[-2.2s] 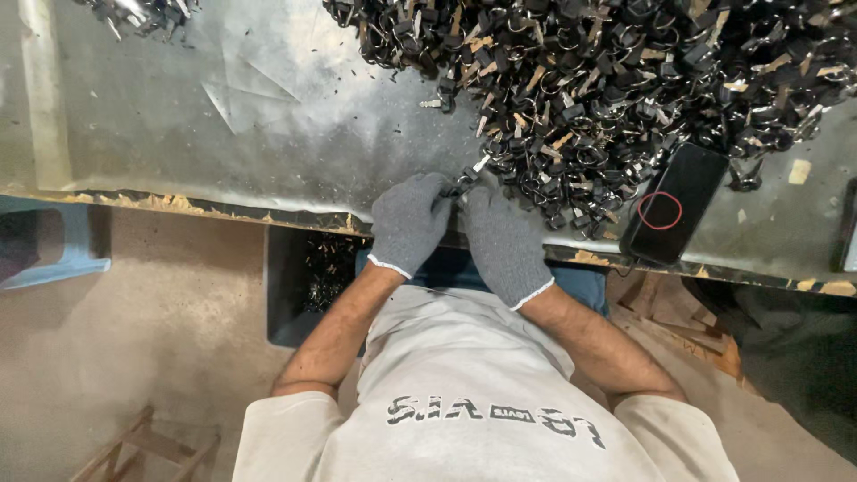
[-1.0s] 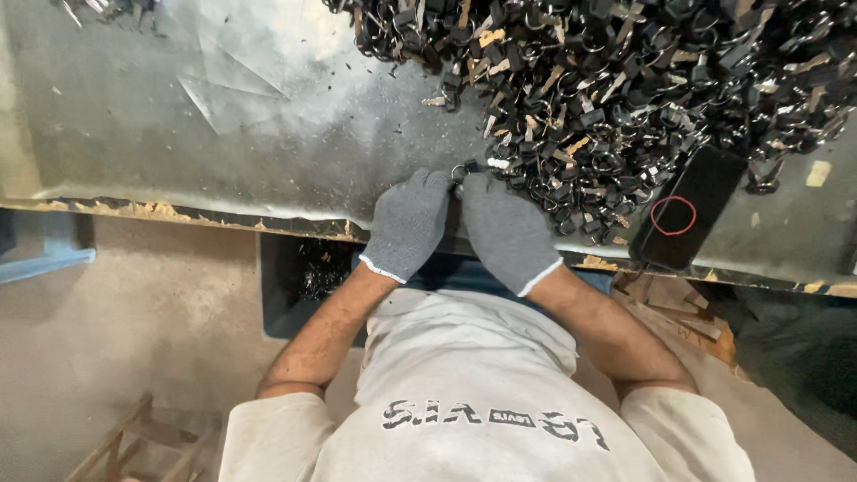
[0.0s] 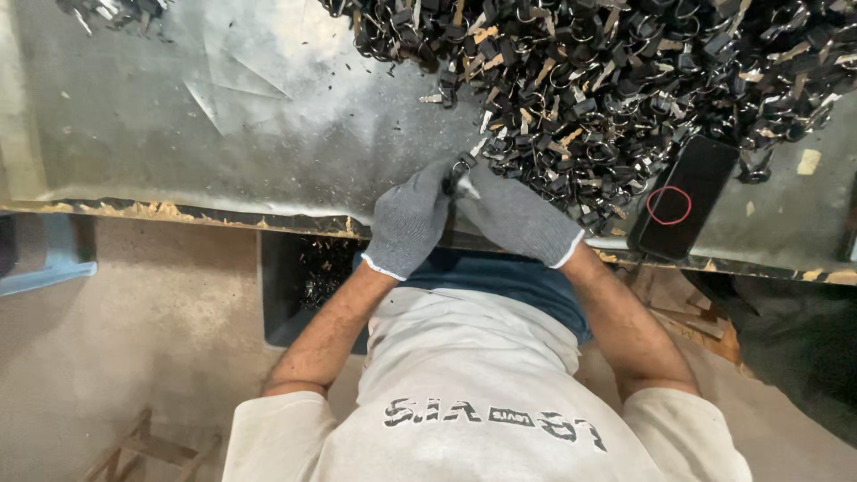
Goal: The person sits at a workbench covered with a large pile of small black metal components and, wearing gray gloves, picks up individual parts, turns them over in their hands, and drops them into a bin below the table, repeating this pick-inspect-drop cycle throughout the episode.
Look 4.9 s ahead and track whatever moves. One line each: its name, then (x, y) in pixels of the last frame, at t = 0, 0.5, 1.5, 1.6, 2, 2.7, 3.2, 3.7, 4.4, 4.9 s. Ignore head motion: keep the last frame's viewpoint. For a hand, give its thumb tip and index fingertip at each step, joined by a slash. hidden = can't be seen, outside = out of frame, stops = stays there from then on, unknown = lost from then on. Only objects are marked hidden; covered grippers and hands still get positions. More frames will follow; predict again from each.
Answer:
black-headed keys on a ring: (462, 166) (466, 184) (376, 153) (278, 113) (97, 40) stops
black-headed keys on a ring: (445, 94) (445, 94) (445, 94) (445, 94) (468, 171) (467, 181) (460, 195) (473, 186) (461, 173) (461, 174)
small metal hand tool: (466, 187) (470, 193) (477, 203) (472, 200) (487, 207) (472, 204) (472, 205) (481, 219) (468, 194) (472, 190)
left hand: (443, 200)/(443, 166) (448, 209)/(444, 206) (410, 174)/(398, 162) (431, 142)/(411, 117) (465, 184)/(453, 158) (454, 205)/(447, 200) (455, 214)/(447, 216) (460, 209)/(467, 178) (453, 202)/(451, 188) (452, 205)/(456, 191)
right hand: (460, 204)/(473, 177) (477, 215)/(486, 204) (474, 217)/(489, 195) (474, 215)/(491, 202) (482, 223)/(496, 181) (483, 213)/(494, 199) (470, 220)/(483, 200) (479, 237)/(489, 191) (466, 212)/(478, 158) (485, 206)/(494, 203)

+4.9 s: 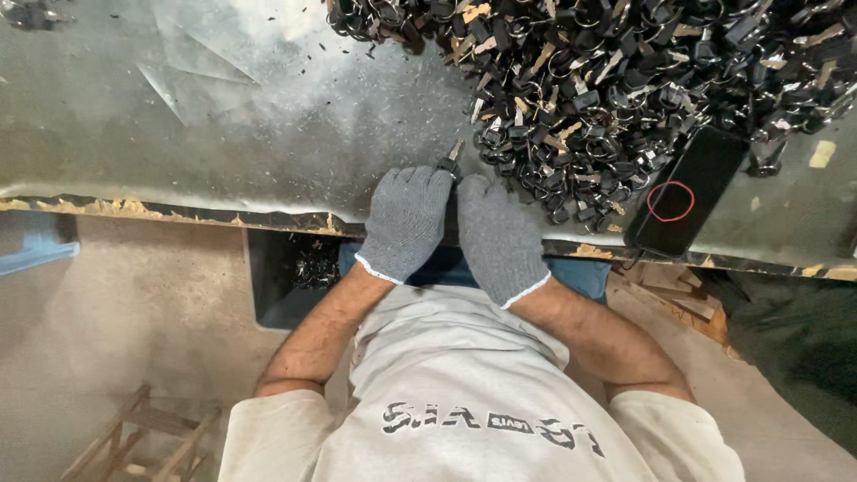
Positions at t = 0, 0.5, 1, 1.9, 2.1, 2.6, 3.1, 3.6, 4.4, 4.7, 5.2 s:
black-headed keys on a ring: (450, 166) (459, 160) (461, 157) (461, 171) (463, 185) (454, 173) (193, 56) (145, 25) stops
black-headed keys on a ring: hidden hidden hidden hidden hidden hidden hidden (465, 164) (464, 179) (457, 171) (460, 188)
small metal hand tool: (463, 180) (466, 177) (470, 177) (477, 178) (476, 198) (455, 198) (459, 203) (476, 202) hidden hidden (468, 200)
left hand: (441, 196)/(445, 181) (440, 185)/(438, 166) (443, 182)/(443, 164) (443, 196)/(444, 171) (448, 197)/(437, 192) (442, 211)/(435, 211) (490, 146)/(484, 128) (448, 189)/(445, 155) (443, 200)/(447, 182) (434, 197)/(443, 164) (443, 199)/(439, 188)
right hand: (476, 196)/(486, 193) (465, 196)/(476, 170) (474, 182)/(478, 162) (464, 199)/(483, 175) (473, 209)/(490, 195) (453, 216)/(468, 200) (461, 227)/(478, 206) (471, 218)/(488, 164) (478, 190)/(488, 189) (467, 202)/(481, 187) (469, 212)/(485, 201)

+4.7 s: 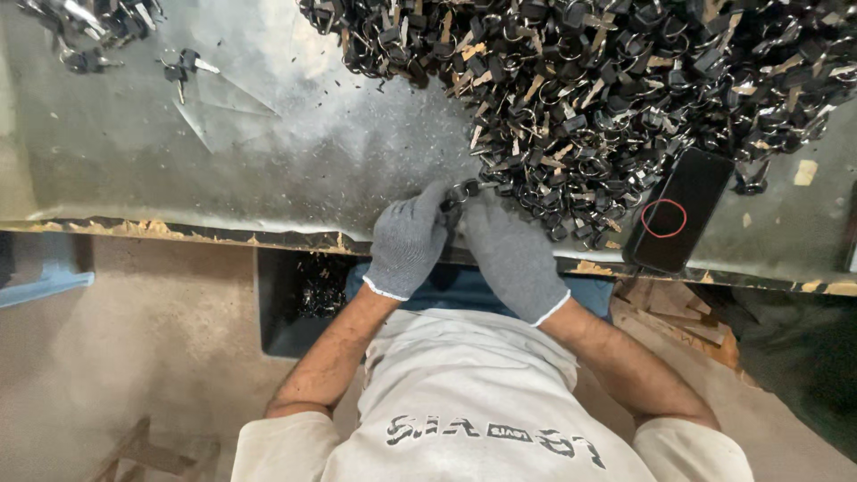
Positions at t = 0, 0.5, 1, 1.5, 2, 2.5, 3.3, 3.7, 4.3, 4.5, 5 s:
black-headed keys on a ring: (461, 194) (463, 210) (459, 193) (462, 180) (461, 183) (461, 198) (462, 189) (461, 189) (460, 198) (460, 198) (194, 47)
left hand: (439, 220)/(447, 188) (447, 221)/(444, 210) (423, 216)/(415, 205) (453, 206)/(439, 162) (443, 213)/(444, 202) (445, 216)/(446, 204) (440, 224)/(450, 197) (441, 221)/(441, 207) (454, 230)/(441, 230) (445, 215)/(435, 214) (480, 197)/(476, 185)
right hand: (470, 224)/(483, 209) (473, 233)/(487, 223) (474, 229)/(489, 196) (473, 236)/(485, 188) (471, 212)/(486, 215) (476, 216)/(483, 207) (464, 222)/(470, 213) (470, 228)/(486, 212) (469, 230)/(485, 207) (476, 223)/(485, 202) (485, 241)/(495, 200)

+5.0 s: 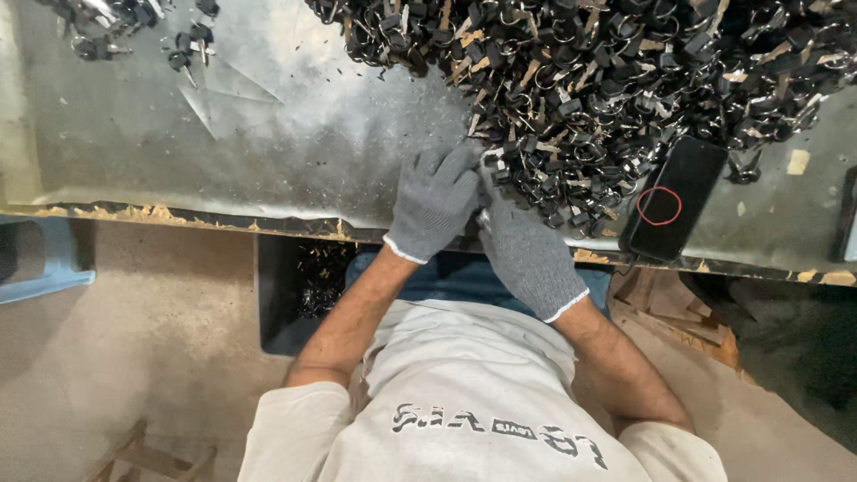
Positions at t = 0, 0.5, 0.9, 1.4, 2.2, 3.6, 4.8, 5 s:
black-headed keys on a ring: (493, 163) (454, 183) (452, 185) (457, 184) (457, 194) (449, 178) (462, 185) (458, 194)
small metal hand tool: (483, 217) (471, 207) (462, 205) (471, 197) hidden hidden (467, 206) (467, 206)
left hand: (477, 187)/(474, 175) (445, 202)/(436, 187) (436, 209)/(434, 187) (435, 211)/(438, 197) (440, 215)/(434, 214) (443, 209)/(448, 187) (443, 213)/(439, 200) (447, 212)/(437, 210)
right hand: (482, 231)/(493, 191) (467, 222)/(489, 201) (459, 225)/(477, 181) (461, 217)/(476, 183) (468, 219)/(482, 217) (473, 205)/(476, 199) (468, 215)/(482, 203) (472, 220)/(488, 207)

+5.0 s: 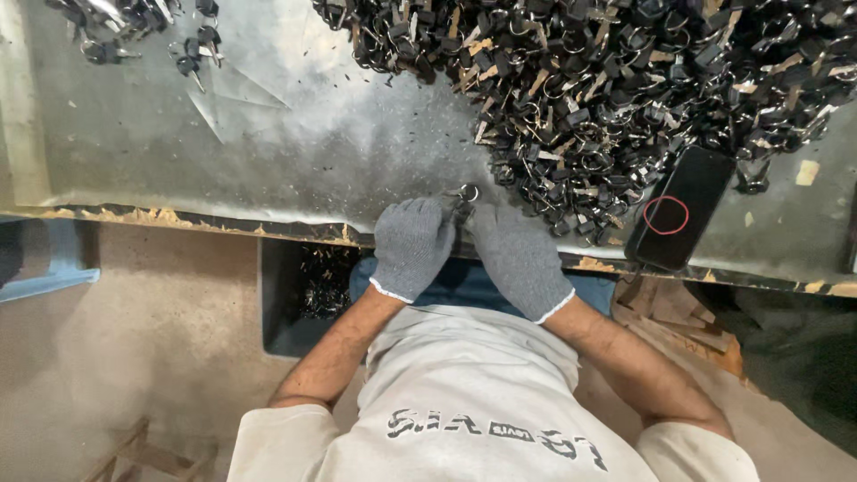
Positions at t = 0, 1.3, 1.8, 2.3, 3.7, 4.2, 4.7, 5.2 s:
small metal hand tool: (472, 212) (471, 213) hidden hidden (457, 203) (456, 218) (455, 232) (458, 218)
left hand: (452, 218)/(442, 216) (445, 207)/(443, 173) (443, 214)/(448, 195) (443, 207)/(448, 190) (447, 219)/(440, 217) (451, 224)/(444, 222) (446, 195)/(462, 171) (445, 206)/(447, 193)
right hand: (478, 226)/(494, 213) (470, 233)/(484, 218) (478, 214)/(483, 210) (474, 209)/(481, 201) (456, 229)/(461, 215) (478, 227)/(488, 220) (461, 252)/(471, 216) (471, 217)/(485, 206)

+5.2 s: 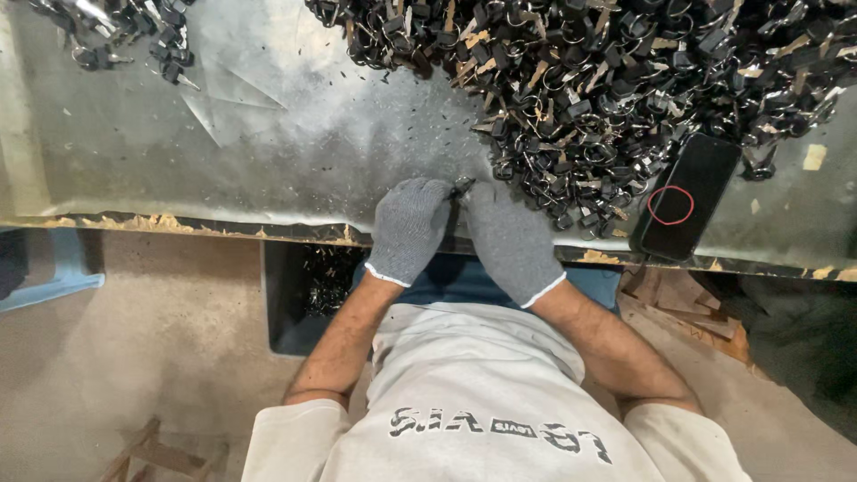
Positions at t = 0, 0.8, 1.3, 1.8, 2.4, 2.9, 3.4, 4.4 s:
black-headed keys on a ring: (461, 187) (454, 186) (451, 183) (467, 174) (466, 191) (183, 58) stops
small metal hand tool: (460, 213) (464, 189) hidden hidden hidden (472, 194) (481, 198) hidden
left hand: (446, 202)/(448, 188) (447, 198)/(441, 179) (444, 201)/(434, 165) (445, 206)/(446, 188) (453, 209)/(443, 207) (483, 135)/(488, 103) (450, 189)/(456, 171) (444, 200)/(445, 189)
right hand: (473, 211)/(487, 200) (470, 206)/(479, 171) (467, 207)/(475, 175) (473, 209)/(487, 191) (480, 208)/(491, 199) (474, 216)/(488, 202) (477, 216)/(494, 209) (471, 205)/(482, 196)

